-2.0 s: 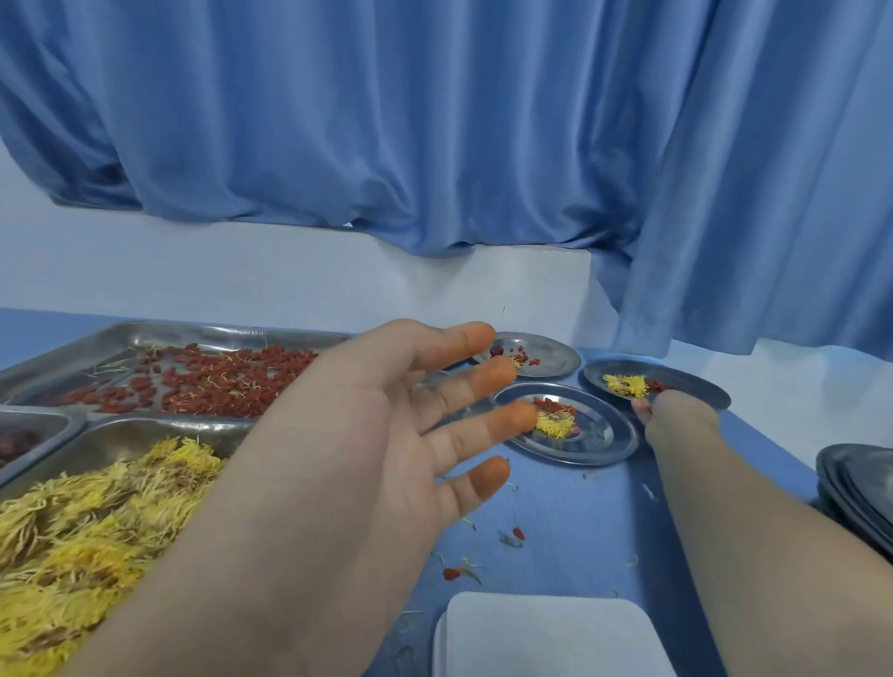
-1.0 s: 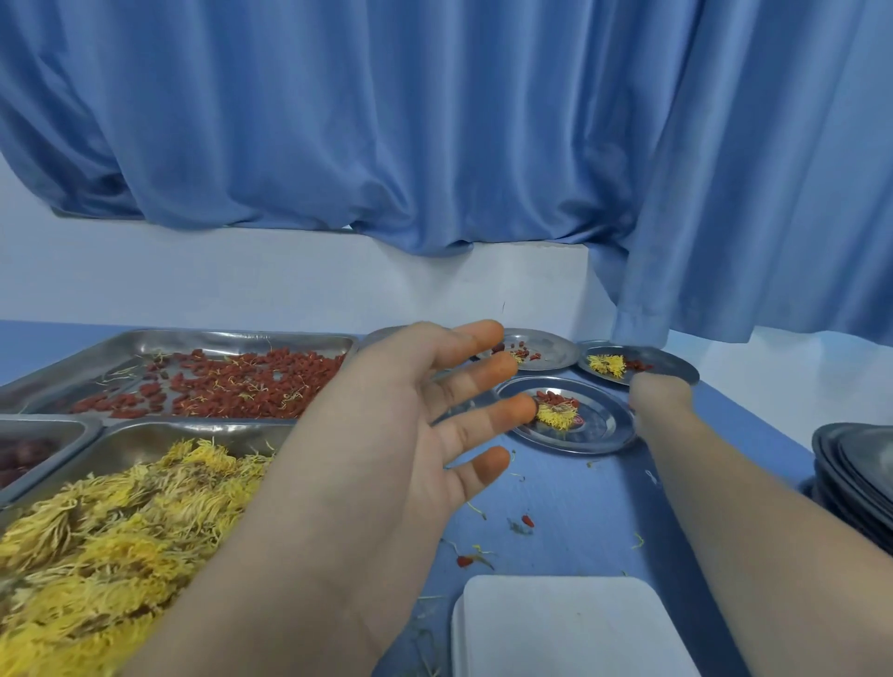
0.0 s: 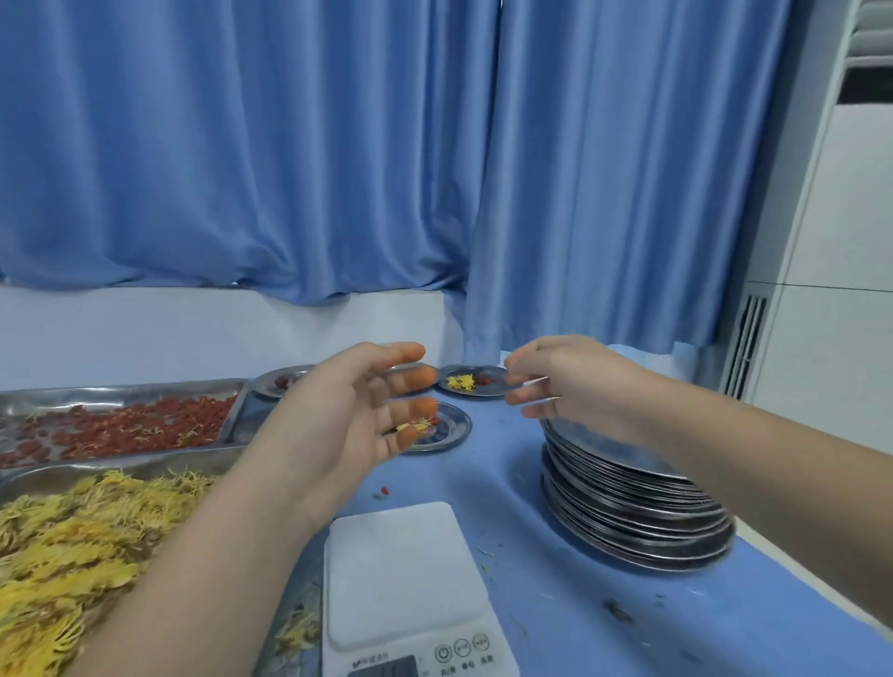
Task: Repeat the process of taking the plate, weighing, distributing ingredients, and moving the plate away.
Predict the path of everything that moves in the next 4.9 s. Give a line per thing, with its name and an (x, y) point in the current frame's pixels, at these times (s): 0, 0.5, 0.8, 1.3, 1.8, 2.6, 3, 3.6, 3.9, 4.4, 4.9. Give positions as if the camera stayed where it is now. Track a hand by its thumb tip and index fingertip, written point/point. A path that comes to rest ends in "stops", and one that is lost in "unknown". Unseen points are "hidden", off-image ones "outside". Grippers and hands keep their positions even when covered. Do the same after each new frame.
wide round steel plate: (621, 444) (621, 444) (629, 429) (611, 414) (442, 493) (412, 540) stops
left hand: (407, 356)/(427, 353) (367, 482)/(390, 464) (348, 511)/(376, 495) (357, 516)/(394, 497) (254, 517)/(275, 496) (208, 530)/(236, 508) (203, 537)/(235, 520) (211, 533)/(248, 519) (211, 531)/(244, 517) (329, 534)/(353, 514) (335, 485)/(332, 452)
right hand: (509, 373)/(503, 370) (653, 472)/(626, 456) (677, 466)/(650, 460) (646, 429)/(649, 433) (527, 558)/(522, 574) (519, 651)/(512, 642) outside/(491, 635) outside/(484, 641) outside/(488, 624) (492, 650)/(506, 645) (446, 560)/(498, 601)

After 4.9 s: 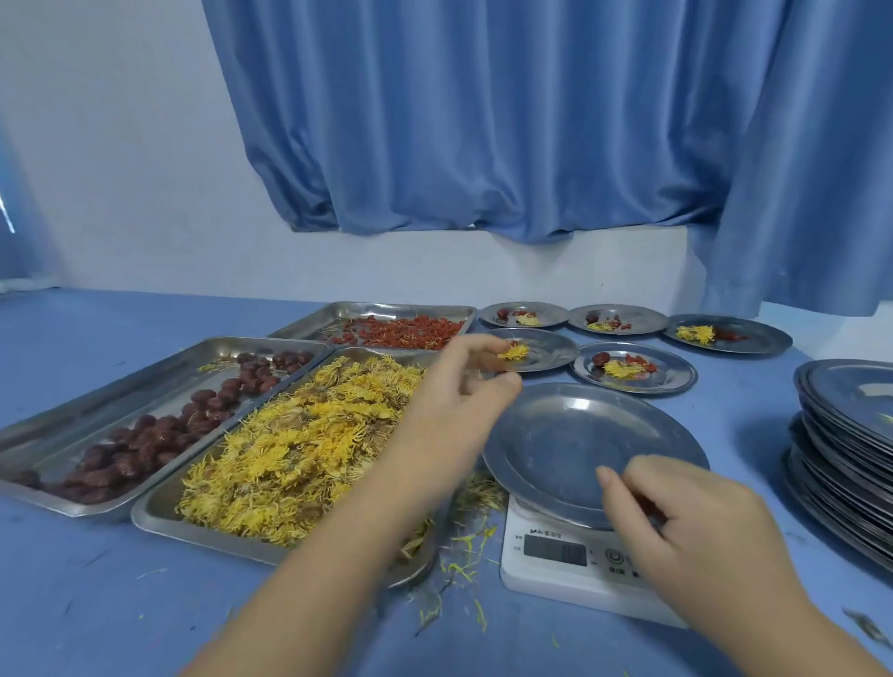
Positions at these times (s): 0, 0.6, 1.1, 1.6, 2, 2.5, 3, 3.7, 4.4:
yellow dried chrysanthemum: hidden hidden (371, 342) (561, 416) (542, 452) stops
yellow dried chrysanthemum: hidden hidden hidden hidden hidden hidden (382, 394) (523, 410) (590, 439)
left hand: (518, 374)/(519, 348) (354, 403)/(382, 378) (390, 353)/(366, 344) (588, 426)/(572, 412) (487, 376)/(487, 377) (399, 413)/(403, 402) (399, 380)/(407, 377) (553, 382)/(565, 375) (593, 378)/(598, 384)
right hand: (613, 465)/(666, 522) (611, 464)/(664, 517) (625, 461)/(675, 514) (660, 442)/(719, 500) (650, 445)/(707, 503) (628, 459)/(691, 516) (624, 463)/(692, 519) (671, 430)/(726, 493) (691, 433)/(741, 497)

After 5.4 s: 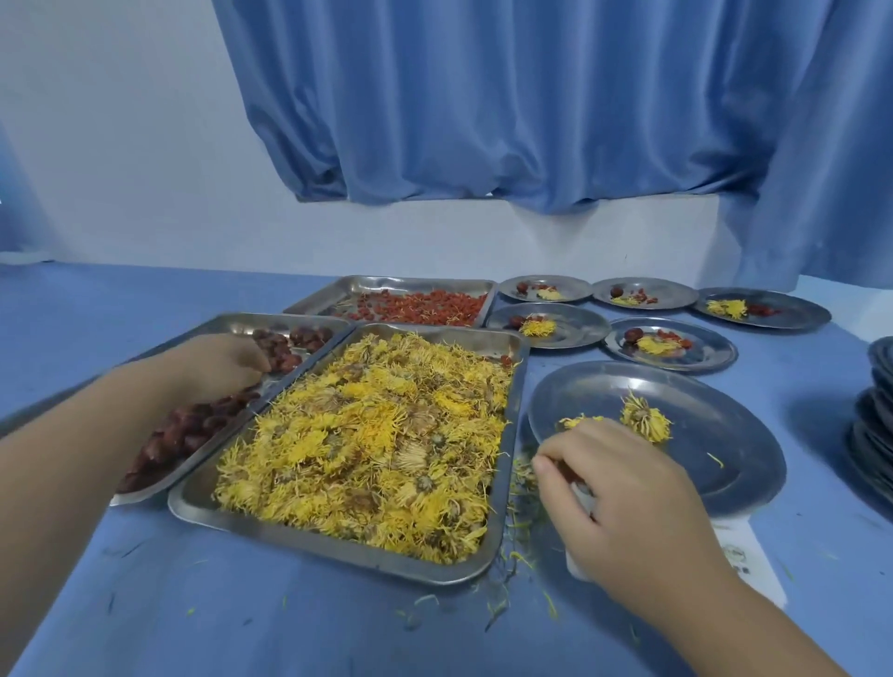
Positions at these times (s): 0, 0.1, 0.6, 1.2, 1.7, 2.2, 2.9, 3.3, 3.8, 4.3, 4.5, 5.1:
dried red date: hidden hidden hidden (437, 357) (593, 375) (592, 413) stops
pinch of red goji berries: hidden hidden hidden hidden hidden hidden hidden hidden hidden (439, 293) (445, 289) (582, 364)
left hand: (257, 372)/(267, 374) (247, 388)/(269, 387) (242, 393)/(257, 393) (457, 362)/(469, 354) (624, 382)/(624, 364) (450, 247)/(455, 254) (449, 296)/(448, 301) (418, 320)/(420, 323) (435, 308)/(439, 304) (433, 303)/(438, 299) (440, 297)/(443, 291) (587, 358)/(594, 352)
right hand: (546, 454)/(550, 483) (539, 458)/(546, 489) (551, 451)/(553, 482) (682, 386)/(675, 425) (714, 380)/(700, 407) (683, 236)/(645, 291) (661, 273)/(652, 313) (655, 277)/(645, 304) (661, 269)/(650, 300) (664, 265)/(653, 294) (671, 260)/(662, 291) (699, 233)/(688, 273)

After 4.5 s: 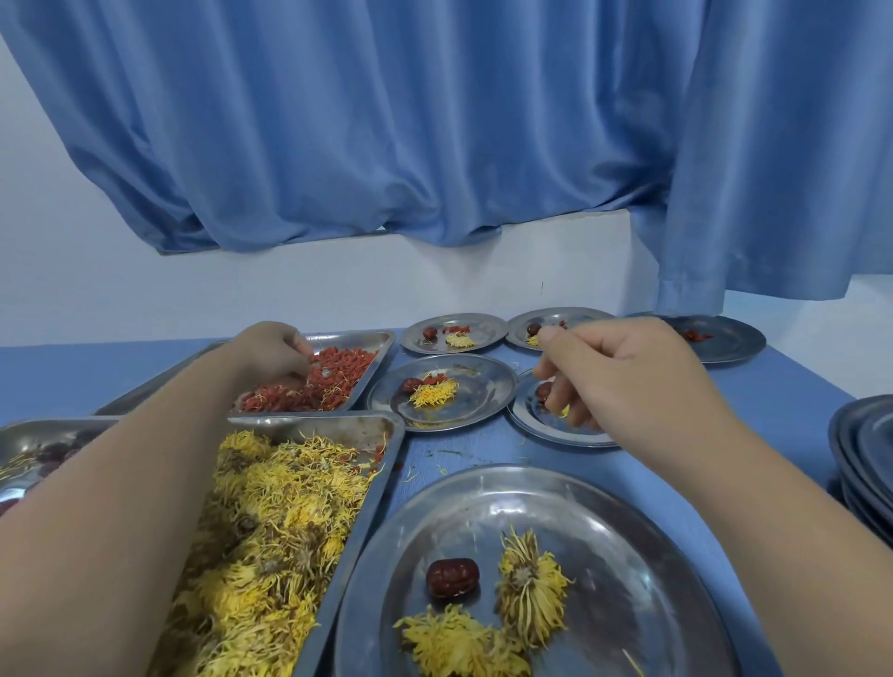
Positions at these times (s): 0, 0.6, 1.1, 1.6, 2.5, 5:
wide round steel plate: (534, 593) (534, 593) (534, 593) (534, 593) (523, 618) (736, 420)
pinch of red goji berries: (306, 359) (436, 468) (468, 501) (796, 419) stops
left hand: (300, 371)/(303, 363) (448, 475)/(459, 464) (472, 492)/(495, 473) (459, 482)/(494, 473) (359, 506)/(395, 476) (269, 494)/(362, 464)
right hand: (541, 323)/(535, 371) (567, 287)/(559, 349) (558, 309)/(562, 360) (690, 590)/outside (693, 635)/outside (694, 434)/(704, 420)

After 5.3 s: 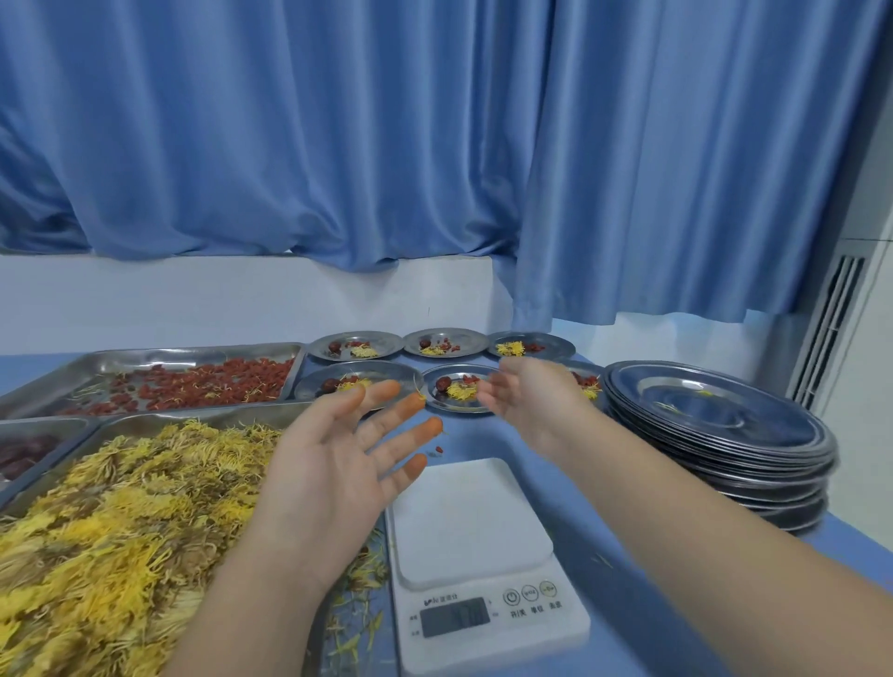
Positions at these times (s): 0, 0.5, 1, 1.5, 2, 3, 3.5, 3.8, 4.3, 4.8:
small round steel plate: (712, 403) (712, 403) (700, 395) (689, 379) (484, 484) (474, 484) stops
left hand: (369, 392)/(407, 388) (437, 416)/(463, 407) (429, 421)/(457, 420) (410, 413)/(440, 409) (330, 400)/(352, 392) (380, 421)/(391, 419) (391, 419)/(406, 420) (428, 436)/(444, 433) (357, 454)/(378, 453) (157, 513)/(171, 484)
right hand: (496, 368)/(492, 370) (669, 416)/(676, 412) (708, 431)/(687, 416) (725, 394)/(733, 402) (542, 523)/(538, 538) (566, 632)/(550, 589) (561, 636)/(573, 631) (569, 564)/(580, 580) (546, 564)/(598, 580) (512, 557)/(573, 576)

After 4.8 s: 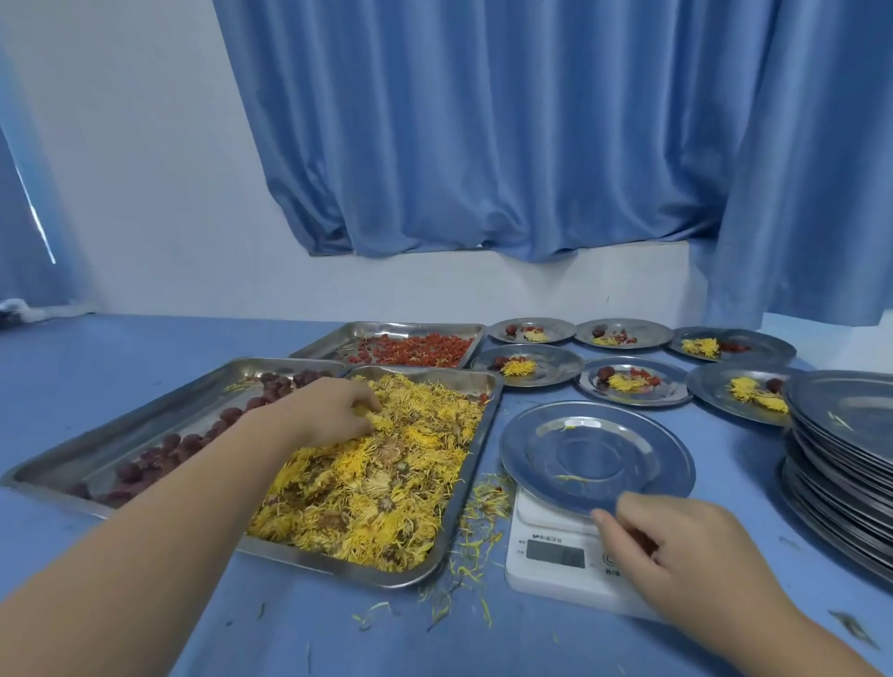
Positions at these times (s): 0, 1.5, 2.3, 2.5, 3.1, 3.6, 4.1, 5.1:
yellow dried chrysanthemum: hidden (377, 405) (555, 450) (555, 450) (555, 450) (555, 450) (555, 450) hidden
small yellow chrysanthemum piece: hidden (395, 381) (580, 407) (576, 397) (589, 463) (589, 463) (589, 463) hidden
dried red date: hidden hidden hidden hidden hidden hidden (294, 400) (342, 378)
left hand: (373, 424)/(382, 409) (380, 386)/(380, 376) (585, 419)/(574, 409) (584, 402)/(572, 411) (504, 409)/(507, 412) (267, 375)/(268, 397) (270, 406)/(307, 392) (341, 383)/(349, 374)
right hand: (600, 513)/(657, 547) (607, 504)/(675, 544) (631, 476)/(695, 522) (627, 479)/(697, 523) (587, 500)/(642, 545) (462, 484)/(466, 483) (462, 479)/(469, 482) (510, 446)/(502, 468)

